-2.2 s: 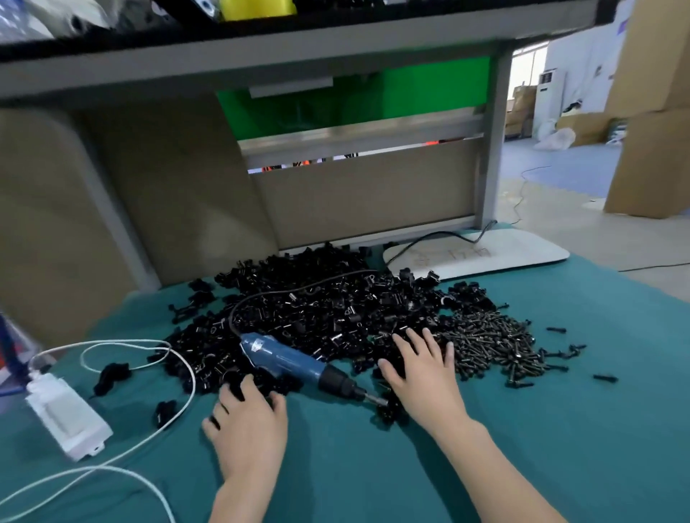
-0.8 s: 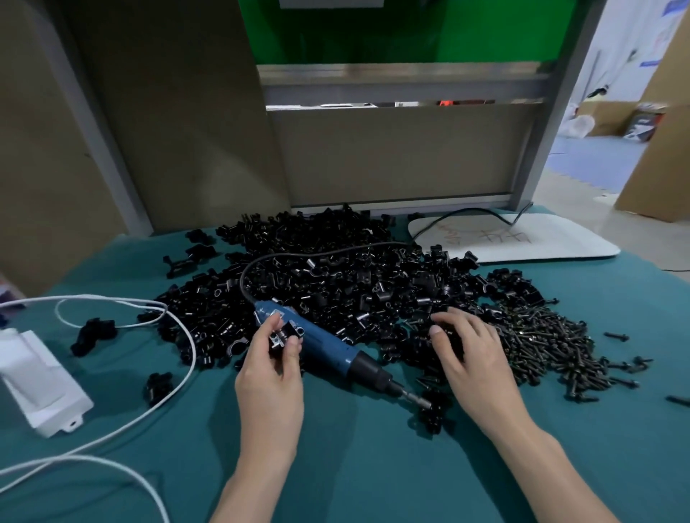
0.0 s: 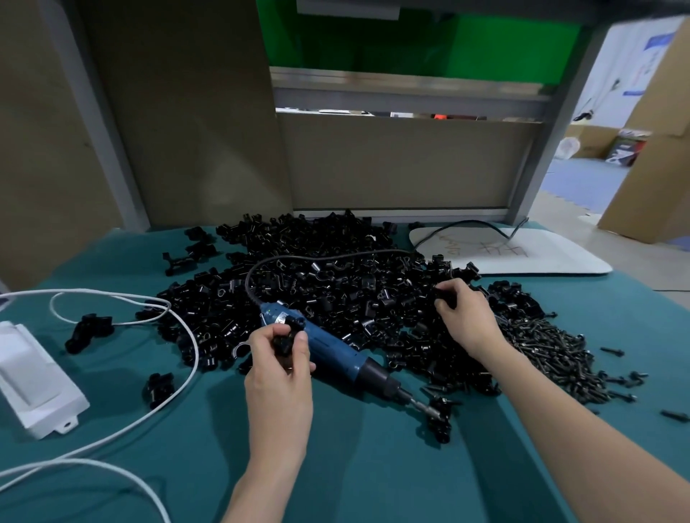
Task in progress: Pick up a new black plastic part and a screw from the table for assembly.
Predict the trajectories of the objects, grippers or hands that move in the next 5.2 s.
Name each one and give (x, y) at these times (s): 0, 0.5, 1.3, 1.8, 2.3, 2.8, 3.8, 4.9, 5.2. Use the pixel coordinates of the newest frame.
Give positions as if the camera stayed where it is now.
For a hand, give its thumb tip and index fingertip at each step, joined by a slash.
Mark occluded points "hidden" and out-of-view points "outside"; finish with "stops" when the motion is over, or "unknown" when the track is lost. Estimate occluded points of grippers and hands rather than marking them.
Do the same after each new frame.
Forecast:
black plastic clamp half: (286, 338) (358, 373) (387, 358) (400, 368) (404, 372) (528, 324) (576, 350) (435, 377) (433, 381)
black plastic clamp half: (444, 297) (434, 351) (411, 363) (416, 365) (413, 366) (536, 328) (585, 356) (445, 374) (449, 378)
dark metal screw: hidden hidden hidden hidden hidden hidden hidden (414, 354) (426, 361)
left hand: (303, 336)/(295, 333) (369, 365)/(365, 356) (394, 372)/(386, 334) (410, 386)/(402, 344) (411, 393)/(405, 345) (431, 349)/(425, 321) (500, 328)/(511, 323) (406, 362)/(412, 346) (413, 364)/(419, 355)
right hand: (439, 298)/(437, 287) (430, 364)/(416, 334) (413, 363)/(402, 350) (423, 369)/(402, 342) (418, 365)/(399, 343) (555, 317)/(515, 308) (601, 339)/(570, 327) (448, 364)/(422, 342) (432, 374)/(422, 351)

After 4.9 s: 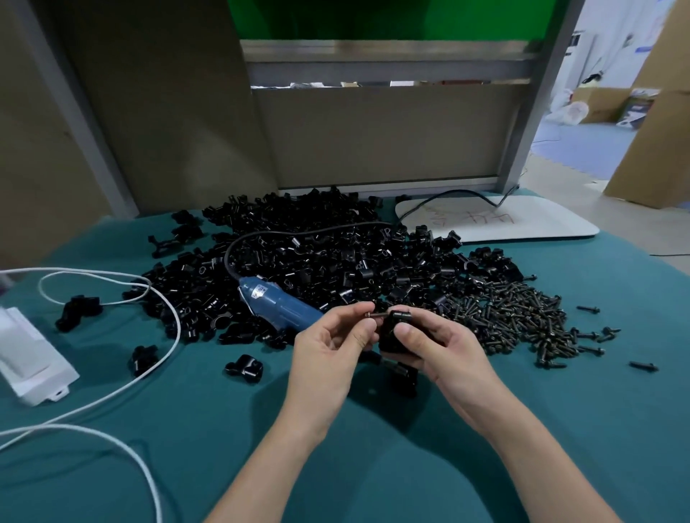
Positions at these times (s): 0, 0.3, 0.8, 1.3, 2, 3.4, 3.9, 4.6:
black plastic clamp half: (392, 334) (392, 338) (394, 339) (394, 338) (393, 340) (569, 312) (546, 306) (414, 321)
black plastic clamp half: (402, 331) (407, 335) (409, 336) (409, 339) (408, 343) (576, 317) (554, 311) (421, 320)
dark metal screw: (376, 315) (388, 321) (388, 321) (387, 326) hidden (567, 294) hidden hidden
left hand: (369, 323)/(374, 307) (375, 324)/(381, 316) (375, 328)/(382, 309) (373, 320)/(377, 323) (369, 327)/(373, 323) (476, 315)/(484, 314) (473, 322)/(481, 316) (394, 325)/(400, 314)
right hand: (400, 320)/(384, 303) (390, 332)/(382, 311) (391, 337)/(381, 315) (386, 343)/(376, 324) (382, 348)/(372, 325) (596, 299)/(569, 287) (567, 293)/(541, 283) (428, 308)/(410, 299)

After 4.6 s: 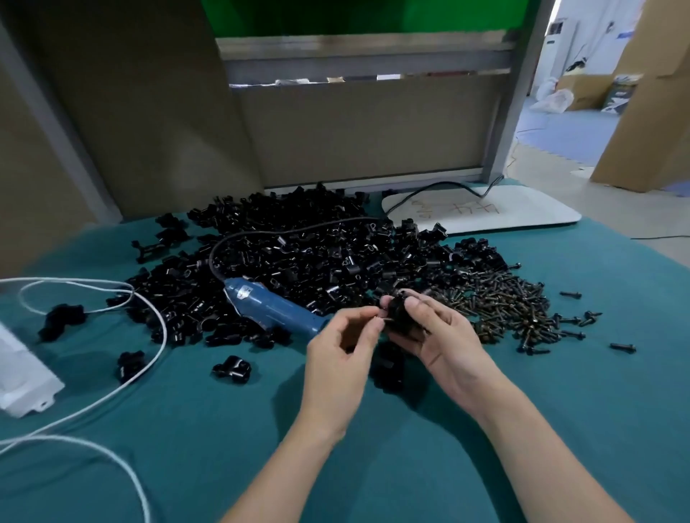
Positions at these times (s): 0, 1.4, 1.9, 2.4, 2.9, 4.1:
blue electric screwdriver: (292, 316) (292, 316) (292, 316) (292, 316) (292, 316) (315, 335)
black plastic clamp half: (398, 314) (394, 315) (395, 315) (393, 317) (392, 318) (423, 305)
black plastic clamp half: (404, 313) (400, 314) (400, 314) (399, 315) (398, 315) (430, 308)
left hand: (378, 319)/(383, 308) (380, 320)/(386, 317) (384, 323)/(387, 311) (384, 327)/(384, 311) (383, 325)/(379, 302) (304, 286)/(249, 294)
right hand: (411, 301)/(393, 293) (404, 302)/(390, 293) (401, 302)/(389, 291) (399, 306)/(387, 293) (396, 304)/(385, 294) (431, 287)/(408, 288)

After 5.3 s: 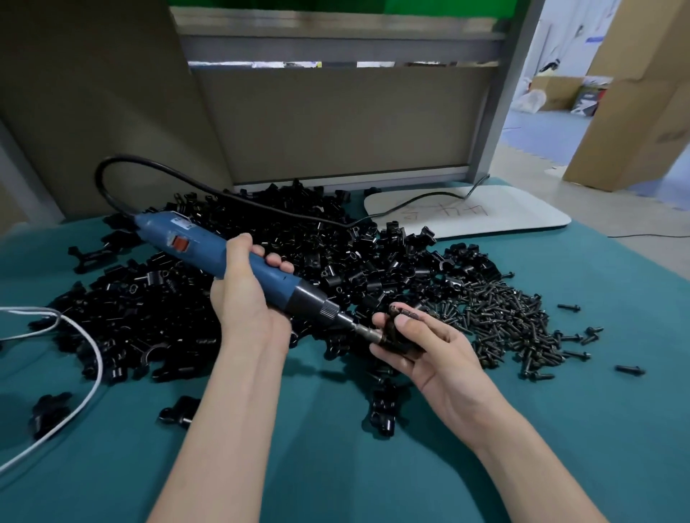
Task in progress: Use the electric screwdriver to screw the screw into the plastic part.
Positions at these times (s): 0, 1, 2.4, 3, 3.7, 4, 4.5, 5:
blue electric screwdriver: (259, 277) (263, 287) (245, 310) (219, 301) (253, 284) (249, 288) (253, 288) (254, 292)
black plastic clamp half: (397, 333) (399, 333) (364, 351) (363, 346) (399, 337) (396, 340) stops
black plastic clamp half: (405, 339) (406, 338) (378, 354) (372, 353) (410, 341) (406, 344) stops
dark metal screw: (403, 312) (408, 313) hidden hidden (390, 323) (388, 326) stops
left hand: (261, 233)/(257, 248) (268, 248)/(262, 259) (237, 276)/(233, 287) (219, 263)/(213, 276) (250, 237)/(243, 256) (249, 247)/(240, 262) (254, 251)/(247, 262) (255, 255)/(246, 267)
right hand: (398, 322)/(384, 308) (399, 321)/(387, 308) (354, 361)/(343, 328) (363, 360)/(348, 336) (366, 341)/(374, 316) (363, 345)/(373, 321) stops

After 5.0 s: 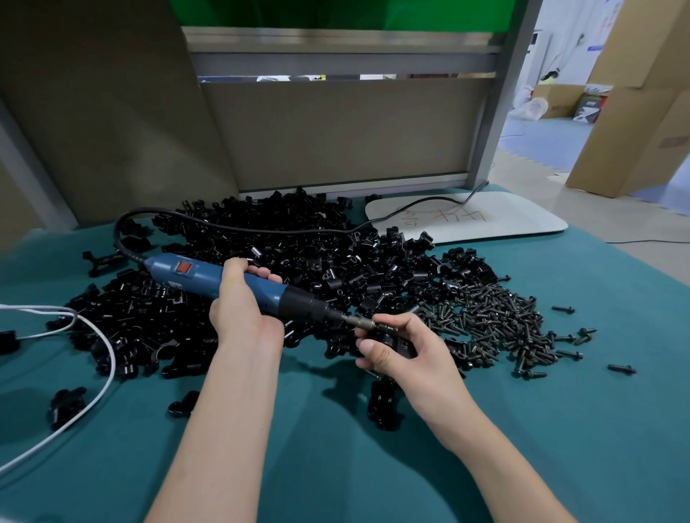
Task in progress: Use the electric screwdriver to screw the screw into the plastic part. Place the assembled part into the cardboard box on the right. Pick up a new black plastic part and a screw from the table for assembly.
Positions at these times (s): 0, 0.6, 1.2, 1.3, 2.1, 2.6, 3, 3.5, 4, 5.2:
blue electric screwdriver: (259, 292) (260, 292) (249, 310) (247, 311) (234, 320) stops
black plastic clamp half: (390, 341) (389, 340) (393, 337) (399, 333) outside hidden hidden hidden hidden hidden
black plastic clamp half: (401, 344) (400, 343) (404, 342) (409, 337) outside hidden hidden hidden hidden hidden
black plastic clamp half: hidden hidden hidden hidden hidden hidden hidden (367, 298) (358, 301) (352, 294)
left hand: (260, 258)/(251, 269) (259, 260)/(252, 269) (217, 274)/(221, 282) (222, 277)/(222, 283) outside outside (374, 392)/(355, 355) (370, 347)/(362, 332) (357, 308)/(349, 297) (349, 300)/(362, 310)
right hand: (363, 345)/(370, 324) (360, 346)/(367, 325) (364, 342)/(373, 320) (379, 333)/(378, 316) outside outside (424, 374)/(444, 328) (403, 321)/(408, 296) (410, 319)/(404, 311) (440, 261)/(444, 250)

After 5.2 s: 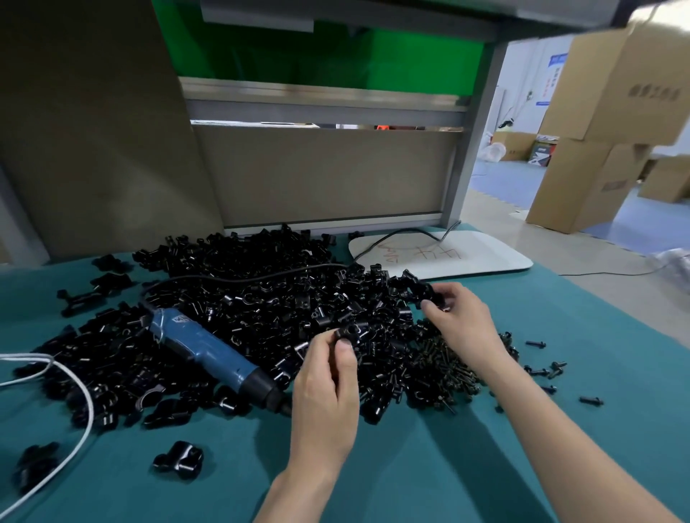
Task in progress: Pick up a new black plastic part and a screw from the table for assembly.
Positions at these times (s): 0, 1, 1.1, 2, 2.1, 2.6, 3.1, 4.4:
black plastic clamp half: (345, 335) (372, 346) (378, 351) (391, 355) (391, 355) (395, 355) (401, 355) (407, 358)
black plastic clamp half: (433, 300) (414, 355) (407, 358) (411, 347) (412, 346) (412, 347) (416, 351) (421, 355)
left hand: (345, 342)/(356, 351) (375, 350)/(379, 342) (382, 356)/(383, 343) (410, 366)/(398, 343) (408, 364)/(398, 339) (413, 363)/(406, 332) (413, 371)/(405, 353) (418, 378)/(422, 365)
right hand: (424, 300)/(427, 289) (419, 354)/(411, 331) (411, 362)/(413, 324) (417, 354)/(406, 324) (418, 352)/(406, 322) (417, 351)/(410, 321) (422, 353)/(412, 325) (414, 348)/(396, 344)

